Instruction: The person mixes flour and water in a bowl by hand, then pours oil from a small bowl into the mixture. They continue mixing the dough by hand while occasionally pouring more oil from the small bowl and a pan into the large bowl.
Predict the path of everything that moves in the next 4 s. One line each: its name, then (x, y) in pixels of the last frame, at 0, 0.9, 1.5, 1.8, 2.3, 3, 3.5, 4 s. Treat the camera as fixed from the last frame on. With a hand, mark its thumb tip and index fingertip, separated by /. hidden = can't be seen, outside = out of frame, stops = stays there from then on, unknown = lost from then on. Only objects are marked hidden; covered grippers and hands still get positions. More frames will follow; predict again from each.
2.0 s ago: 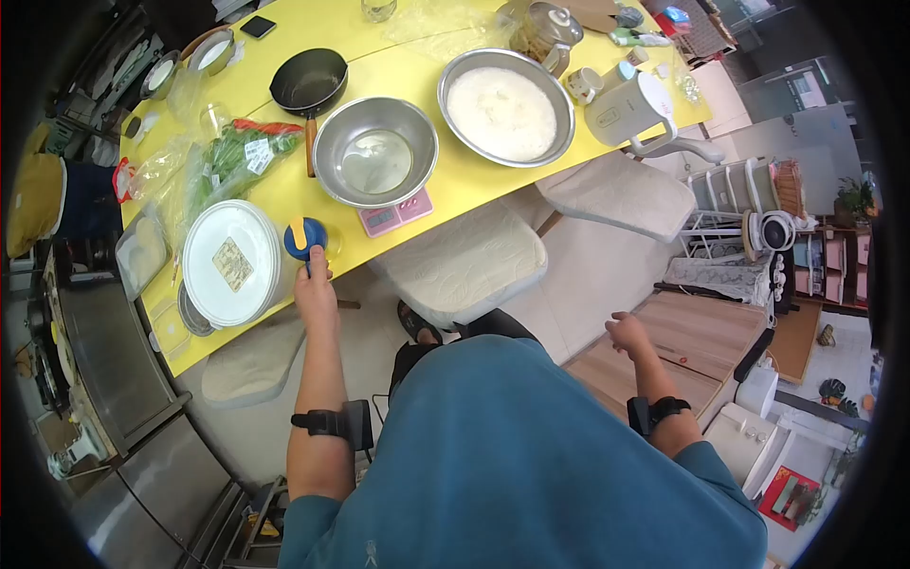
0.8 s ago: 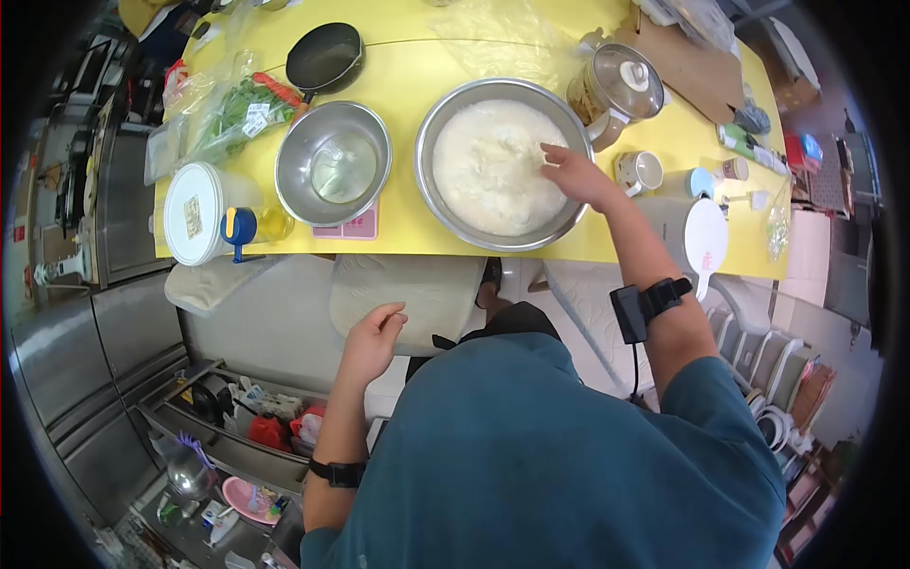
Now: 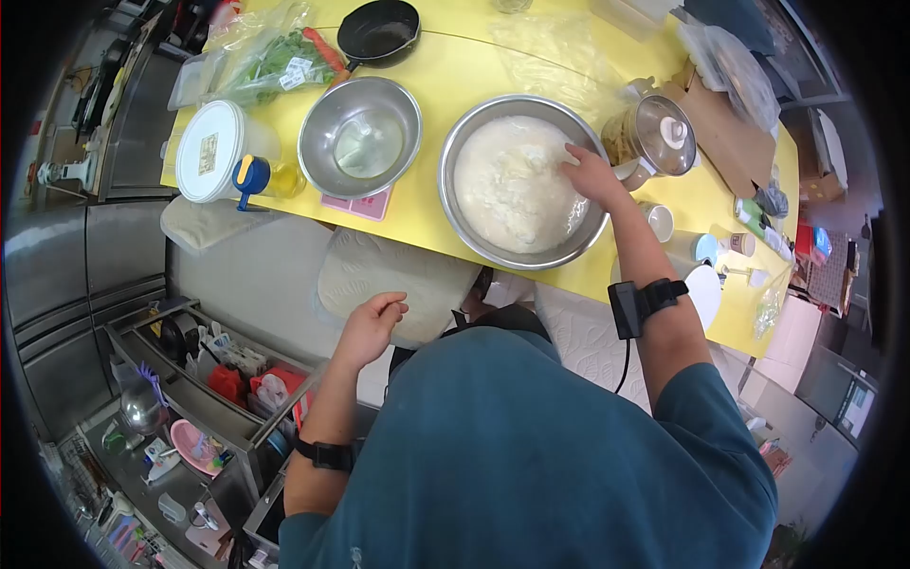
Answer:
left hand: (396, 306)/(404, 298) (391, 307)/(398, 299) (380, 307)/(388, 299) (382, 302)/(390, 293) (435, 257)/(431, 240) (454, 218)/(460, 222) stops
right hand: (563, 167)/(567, 147) (544, 169)/(546, 153) (542, 147)/(552, 145) (526, 164)/(539, 161) (516, 140)/(534, 128) (506, 127)/(531, 126) (486, 182)/(502, 163) (496, 207)/(471, 182)

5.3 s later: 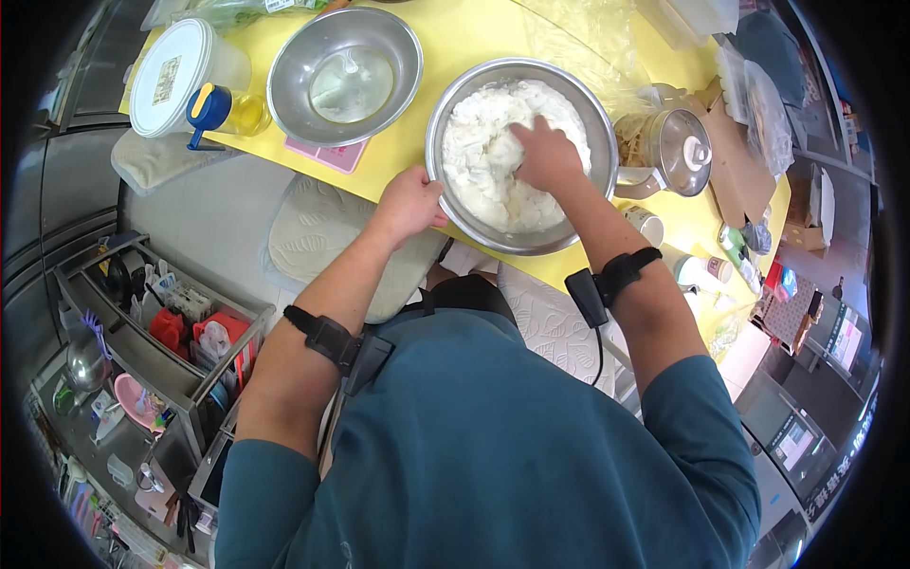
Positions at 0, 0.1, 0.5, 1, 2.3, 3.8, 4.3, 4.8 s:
right hand: (526, 170)/(514, 130) (535, 154)/(535, 116) (508, 208)/(501, 158) (507, 157)/(539, 124) (470, 160)/(494, 110) (521, 145)/(514, 122) (489, 170)/(477, 133) (476, 153)/(476, 110)

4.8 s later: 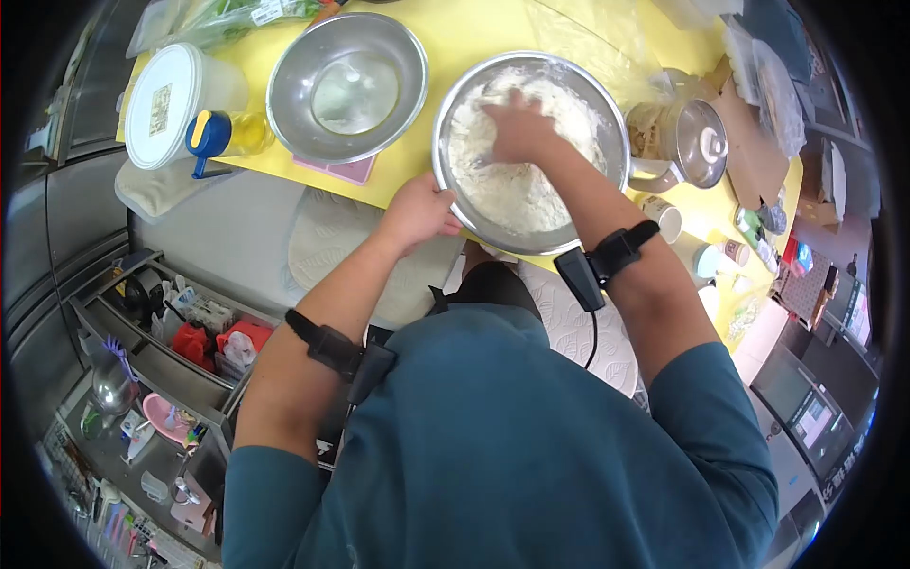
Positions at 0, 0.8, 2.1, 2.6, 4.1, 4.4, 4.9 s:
left hand: (453, 192)/(455, 194) (506, 189)/(496, 126) (496, 153)/(505, 138) (462, 169)/(471, 154) (448, 186)/(458, 158) stops
right hand: (491, 156)/(486, 110) (554, 173)/(545, 135) (562, 152)/(550, 114) (518, 134)/(501, 111) (506, 157)/(483, 147) (553, 205)/(524, 168) (531, 164)/(515, 138)

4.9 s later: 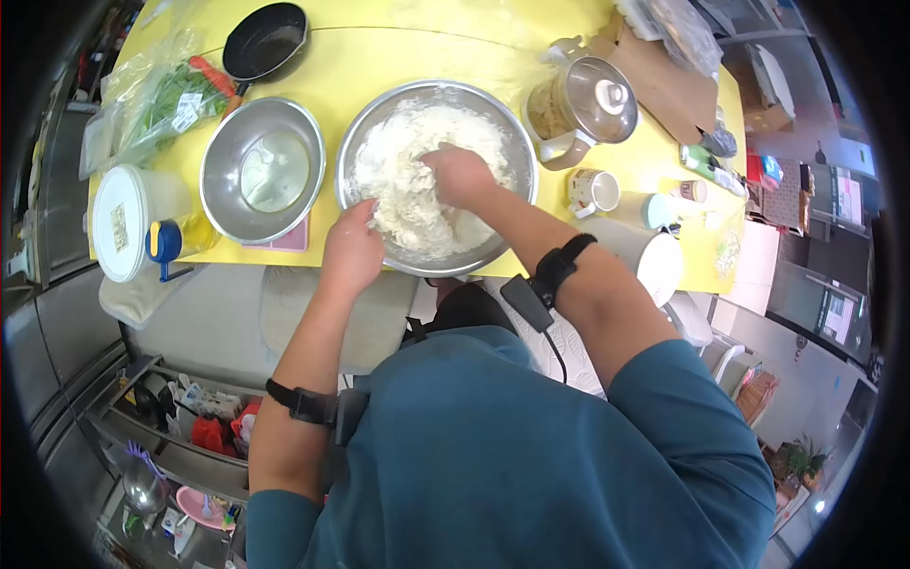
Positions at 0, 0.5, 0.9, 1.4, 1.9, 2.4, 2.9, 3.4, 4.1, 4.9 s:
large steel mixing bowl: (437, 178) (431, 177) (427, 178) (425, 179) (420, 179) (422, 180) (418, 177) (419, 179) stops
left hand: (368, 229)/(372, 200) (371, 221)/(376, 208) (368, 219)/(373, 205) (364, 220)/(371, 206) (364, 221)/(370, 206) (365, 216)/(368, 204) (359, 222)/(361, 210) (369, 218)/(373, 202) (366, 237)/(368, 227) (359, 210)/(364, 193)
right hand: (443, 184)/(421, 165) (425, 186)/(408, 136) (440, 207)/(418, 175) (432, 170)/(412, 147) (470, 187)/(438, 168) (448, 164)/(430, 133) (429, 157)/(421, 126) (420, 183)/(401, 144) (409, 158)/(386, 143) (422, 179)/(400, 161)

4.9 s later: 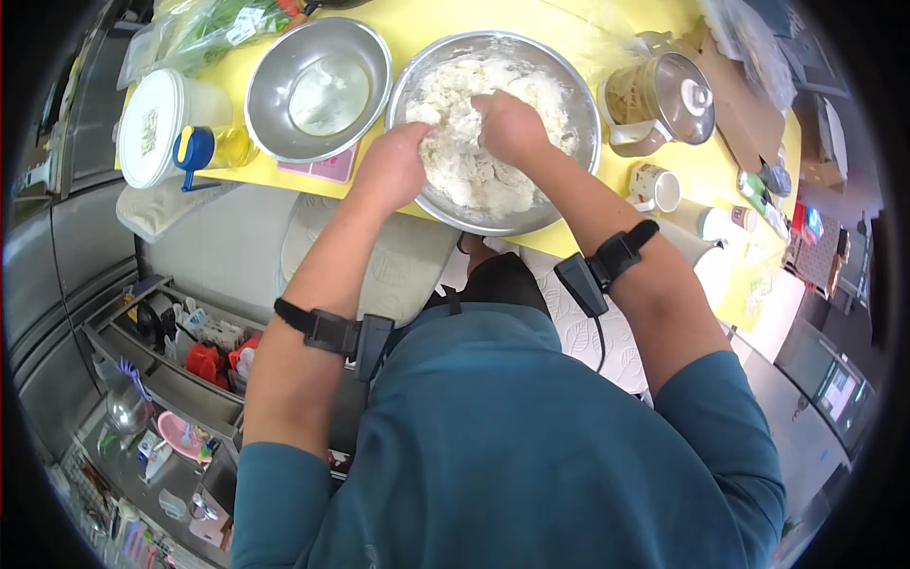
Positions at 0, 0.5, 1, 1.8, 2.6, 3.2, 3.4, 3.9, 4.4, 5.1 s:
left hand: (417, 147)/(426, 131) (415, 144)/(416, 130) (417, 150)/(425, 141) (420, 149)/(426, 140) (414, 158)/(420, 146) (412, 161)/(418, 151) (419, 158)/(426, 146) (418, 159)/(427, 147) (416, 161)/(425, 151) (419, 170)/(427, 156)
right hand: (489, 131)/(469, 108) (457, 156)/(434, 115) (513, 163)/(495, 116) (511, 144)/(499, 106) (481, 98)/(465, 81) (467, 153)/(439, 121) (463, 125)/(441, 102) (505, 122)/(498, 96) (487, 136)/(487, 105) (499, 103)/(504, 84)

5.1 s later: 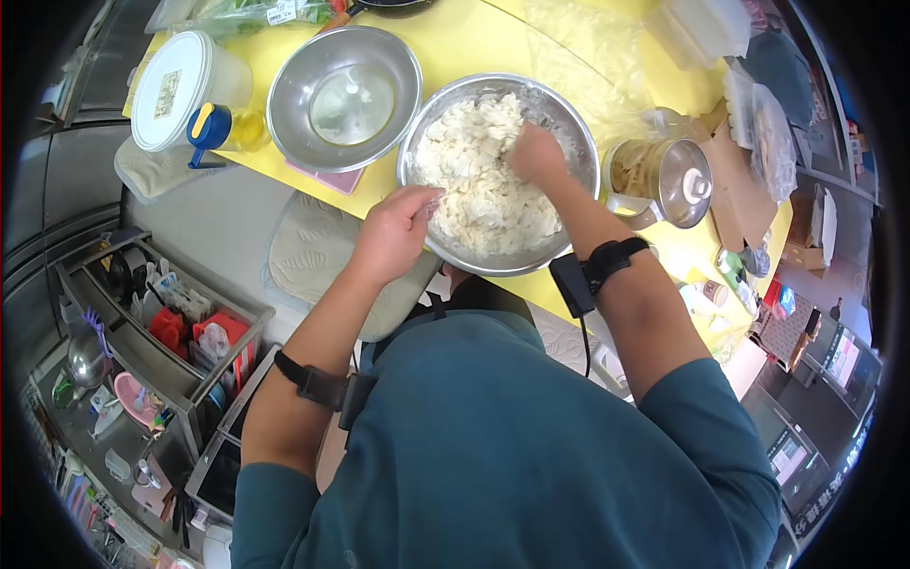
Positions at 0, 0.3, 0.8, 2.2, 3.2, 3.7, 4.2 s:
left hand: (427, 208)/(436, 197) (432, 200)/(443, 187) (415, 204)/(420, 178) (428, 192)/(425, 167) (453, 188)/(452, 177) (437, 191)/(440, 175) (425, 187)/(428, 165)
right hand: (512, 151)/(521, 132) (501, 180)/(513, 157) (469, 147)/(480, 96) (491, 156)/(478, 140) (513, 232)/(494, 191) (513, 180)/(508, 160) (497, 200)/(509, 172)

